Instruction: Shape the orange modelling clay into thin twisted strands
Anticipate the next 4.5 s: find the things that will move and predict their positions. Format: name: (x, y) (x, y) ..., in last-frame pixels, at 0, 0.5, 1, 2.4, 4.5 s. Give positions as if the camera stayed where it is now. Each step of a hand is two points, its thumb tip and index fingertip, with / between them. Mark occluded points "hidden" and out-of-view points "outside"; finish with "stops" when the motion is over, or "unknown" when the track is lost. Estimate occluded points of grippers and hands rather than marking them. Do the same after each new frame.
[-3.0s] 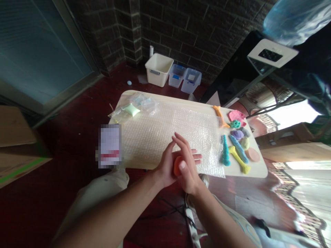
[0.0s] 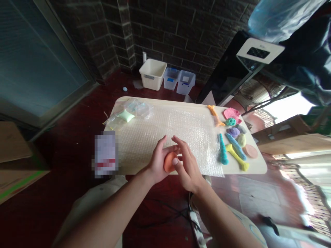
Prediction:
orange modelling clay: (170, 162) (184, 147) (183, 145) (184, 153) hidden
left hand: (168, 137)/(186, 146) (177, 138)/(182, 142) (183, 144)/(182, 142) (185, 149)/(186, 148) unknown
right hand: (172, 160)/(171, 139) (184, 144)/(187, 143) (181, 146)/(180, 144) (184, 142)/(183, 150) (160, 166)/(160, 144)

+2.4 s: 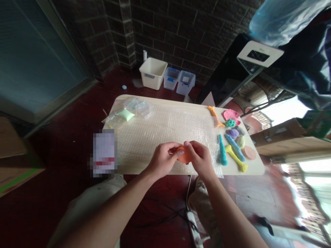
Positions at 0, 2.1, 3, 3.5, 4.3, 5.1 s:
orange modelling clay: (184, 154) hidden (174, 163) (179, 161) (188, 157) hidden
right hand: (185, 143)/(183, 151) (160, 167)/(160, 144) (216, 151)/(212, 127) (163, 162)/(157, 150) (195, 150)/(189, 146) (177, 166)/(177, 147)

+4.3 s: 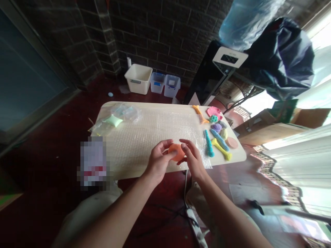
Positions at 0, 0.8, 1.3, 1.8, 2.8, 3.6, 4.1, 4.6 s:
orange modelling clay: (177, 152) hidden hidden (153, 144) (160, 148) (159, 153) hidden hidden
left hand: (180, 151)/(174, 142) (167, 144)/(189, 143) (161, 130)/(179, 133) (150, 127)/(165, 132) (154, 128)/(177, 130) (153, 129)/(178, 128) (157, 138)/(164, 127) unknown
right hand: (182, 145)/(178, 143) (166, 161)/(164, 144) (166, 142)/(158, 136) (151, 141)/(148, 121) (155, 149)/(155, 123) (147, 153)/(148, 129) (140, 160)/(139, 138) unknown

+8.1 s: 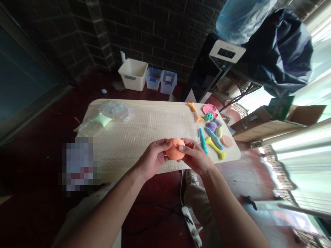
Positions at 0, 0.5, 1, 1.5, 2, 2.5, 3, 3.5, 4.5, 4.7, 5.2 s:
orange modelling clay: (175, 149) (177, 152) (173, 155) (174, 152) (172, 149) (174, 148) (173, 149) (171, 147) (157, 154) (158, 149) (157, 144)
left hand: (173, 141)/(178, 145) (175, 144)/(175, 147) (176, 146)/(175, 150) (177, 150)/(173, 149) (176, 147)/(171, 146) (175, 147)/(173, 146) (178, 153)/(173, 150) (174, 155)/(168, 149) (157, 161)/(155, 158) (158, 155)/(156, 153) (158, 148)/(156, 146)
right hand: (179, 146)/(176, 148) (179, 147)/(178, 148) (175, 149)/(174, 150) (177, 147)/(175, 148) (175, 150)/(174, 145) (176, 149)/(178, 147) (175, 153)/(177, 149) (173, 155)/(172, 144) (156, 163)/(156, 158) (159, 157)/(161, 155) (156, 150)/(157, 148)

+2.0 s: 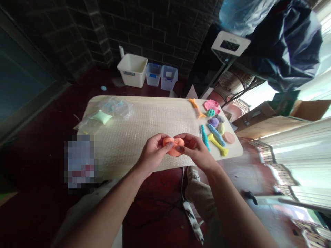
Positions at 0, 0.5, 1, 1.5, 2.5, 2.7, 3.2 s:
orange modelling clay: (174, 146) (175, 145) (175, 146) (172, 144) (158, 152) (159, 147) (158, 141)
left hand: (177, 144)/(172, 143) (176, 144)/(174, 143) (179, 150)/(175, 147) (176, 152)/(170, 146) (158, 158)/(156, 155) (159, 152)/(157, 151) (159, 145)/(157, 143)
right hand: (176, 147)/(175, 142) (177, 146)/(179, 144) (177, 150)/(179, 146) (175, 152)/(173, 141) (158, 161)/(157, 156) (161, 154)/(162, 152) (157, 147)/(158, 145)

